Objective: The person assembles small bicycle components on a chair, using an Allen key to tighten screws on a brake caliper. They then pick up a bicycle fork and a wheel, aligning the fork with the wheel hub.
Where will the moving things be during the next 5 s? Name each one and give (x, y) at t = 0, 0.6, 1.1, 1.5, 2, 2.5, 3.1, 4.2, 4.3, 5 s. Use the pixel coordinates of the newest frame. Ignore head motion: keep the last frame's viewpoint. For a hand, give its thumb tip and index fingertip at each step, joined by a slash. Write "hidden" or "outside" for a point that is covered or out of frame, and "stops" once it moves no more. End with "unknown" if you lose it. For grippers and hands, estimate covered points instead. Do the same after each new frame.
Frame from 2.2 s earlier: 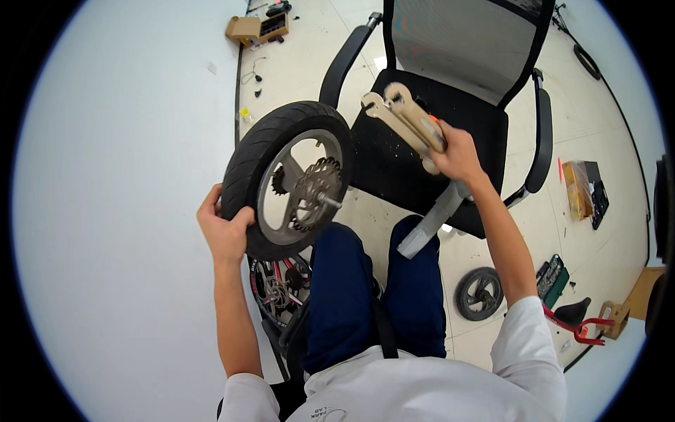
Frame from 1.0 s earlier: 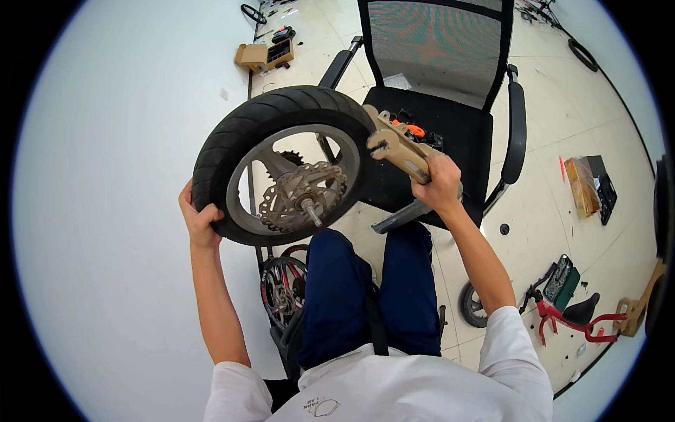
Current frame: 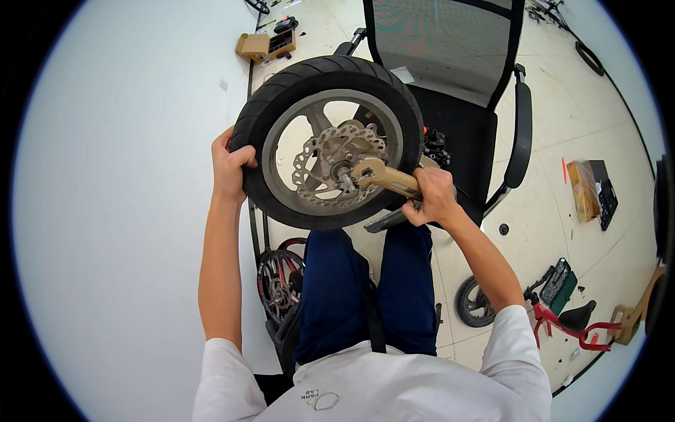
black tire wheel with brake disc: (328, 146) (336, 141) (351, 136) (439, 141) (540, 172) (562, 201) (547, 176) (556, 201) (554, 201) (559, 168)
tan bicycle fork with gray stem: (404, 184) (402, 179) (409, 174) (492, 186) (485, 188) (472, 175) (477, 182) (491, 172) (494, 164) (480, 167)
left hand: (251, 155)/(260, 135) (272, 122)/(279, 111) (296, 108)/(303, 95) (462, 92)/(421, 64) (497, 113)/(493, 112) (523, 187)/(523, 151) (501, 198)/(509, 121) (498, 204)/(499, 193) (496, 198)/(496, 187) (534, 145)/(526, 100)
right hand: (409, 198)/(418, 184) (402, 187)/(419, 182) (384, 185)/(420, 165) (499, 167)/(498, 166) (574, 176)/(560, 172) (580, 181)/(563, 175) (584, 182)/(565, 179) (590, 204)/(566, 205) (589, 199)/(565, 200) (588, 160)/(563, 168)

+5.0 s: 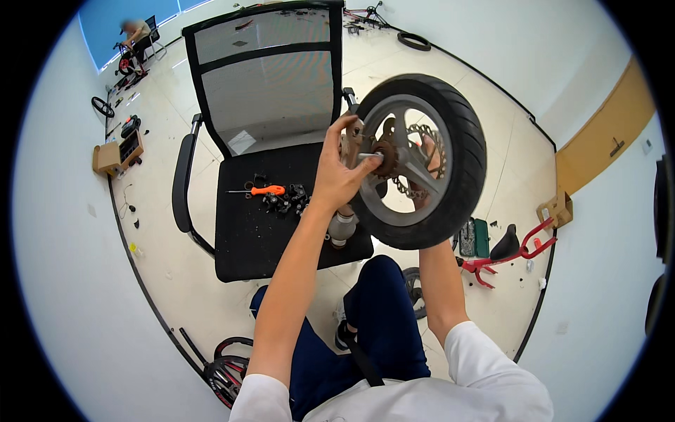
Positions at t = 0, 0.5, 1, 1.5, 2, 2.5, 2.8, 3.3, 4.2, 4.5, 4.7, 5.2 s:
black tire wheel with brake disc: (416, 161) (416, 184) (413, 193) (411, 176) (405, 165) (352, 215) (293, 232) (300, 231) (341, 200) (314, 216) (318, 220) (311, 221)
tan bicycle fork with gray stem: (346, 200) (346, 215) (347, 215) (351, 214) (354, 204) (313, 212) (352, 216) (356, 214) (320, 187) (309, 178) (314, 180) (302, 180)
left hand: (385, 157)/(364, 121) (376, 180)/(363, 143) (373, 213)/(342, 170) (370, 212)/(336, 172) (358, 194)/(337, 177) (291, 216)/(293, 203) (285, 234)/(288, 220) (285, 236)/(289, 222) (296, 196)/(299, 186) (289, 189)/(293, 179) (278, 189)/(283, 180) (268, 199)/(270, 185)
right hand: (440, 139)/(419, 159) (433, 173)/(409, 195) (429, 195)/(405, 220) (429, 160)/(405, 191) (426, 150)/(402, 186) (399, 159)/(374, 197) (371, 179)/(353, 214) (378, 173)/(359, 211) (399, 163)/(380, 200) (358, 174)/(352, 189) (368, 176)/(357, 191) (354, 190)/(348, 212)

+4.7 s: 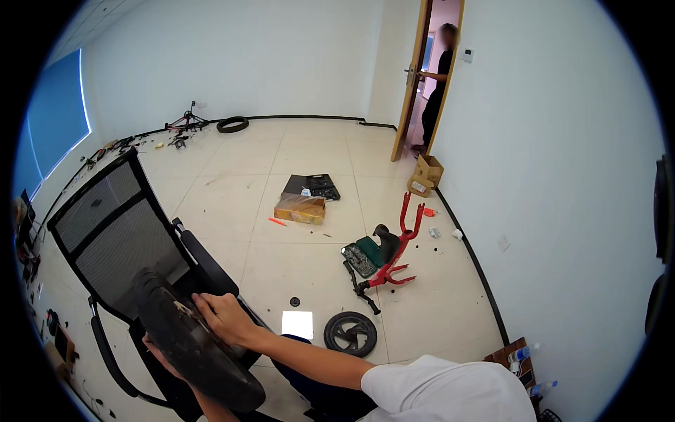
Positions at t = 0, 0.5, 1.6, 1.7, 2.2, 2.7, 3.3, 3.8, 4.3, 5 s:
black tire wheel with brake disc: (196, 343) (195, 346) (252, 303) (253, 300) (231, 290) (179, 321) (173, 321) stops
tan bicycle fork with gray stem: (194, 311) (186, 317) (186, 347) (183, 343) (193, 359) (209, 369) (168, 368) (193, 356) stops
left hand: (160, 335)/(160, 327) (160, 346)/(156, 335) (155, 325)/(162, 324) (150, 323)/(158, 321) (137, 381)/(145, 372) (172, 389)/(176, 388) outside (208, 413)/(216, 411) outside outside
right hand: (195, 297)/(202, 309) (197, 310)/(211, 326) (251, 292)/(253, 294) (253, 288)/(255, 291) (218, 264)/(226, 270) (168, 314)/(181, 297) (184, 333)/(192, 322) (257, 390)/(262, 390) outside outside

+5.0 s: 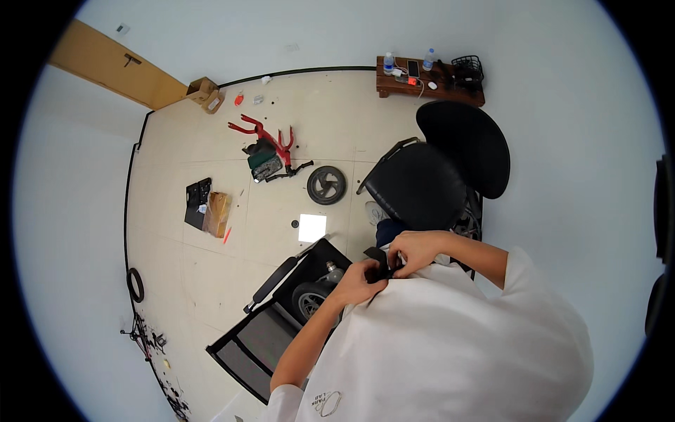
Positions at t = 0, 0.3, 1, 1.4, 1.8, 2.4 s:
left hand: (384, 284)/(381, 277) (383, 282)/(377, 277) (363, 285)/(359, 284) (400, 294)/(403, 293) (416, 264)/(420, 264) (432, 244)/(430, 249)
right hand: (397, 280)/(399, 271) (392, 278)/(396, 267) (384, 224)/(384, 220) (409, 165)/(411, 165) (409, 156)/(409, 156) (406, 143)/(405, 141)

